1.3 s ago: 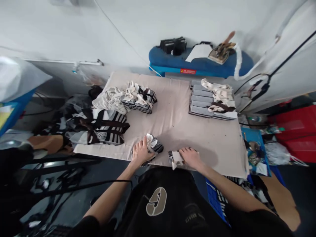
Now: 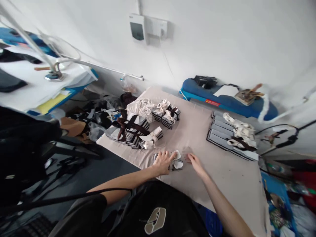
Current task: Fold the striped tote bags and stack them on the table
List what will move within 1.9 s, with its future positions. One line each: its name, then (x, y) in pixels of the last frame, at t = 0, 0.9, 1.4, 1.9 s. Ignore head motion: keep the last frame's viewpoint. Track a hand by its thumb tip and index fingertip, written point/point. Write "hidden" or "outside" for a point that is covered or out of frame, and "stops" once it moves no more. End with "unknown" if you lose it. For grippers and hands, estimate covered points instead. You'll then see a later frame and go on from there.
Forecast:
folded striped tote bag with cream handles: (171, 161) (201, 172) (198, 173) (200, 175)
left hand: (169, 172)/(176, 152) (197, 169)/(203, 165) (204, 168)/(204, 168) (202, 175)/(199, 177)
right hand: (188, 153)/(186, 154) (212, 180)/(210, 172) (204, 178)/(210, 168) (205, 176)/(205, 169)

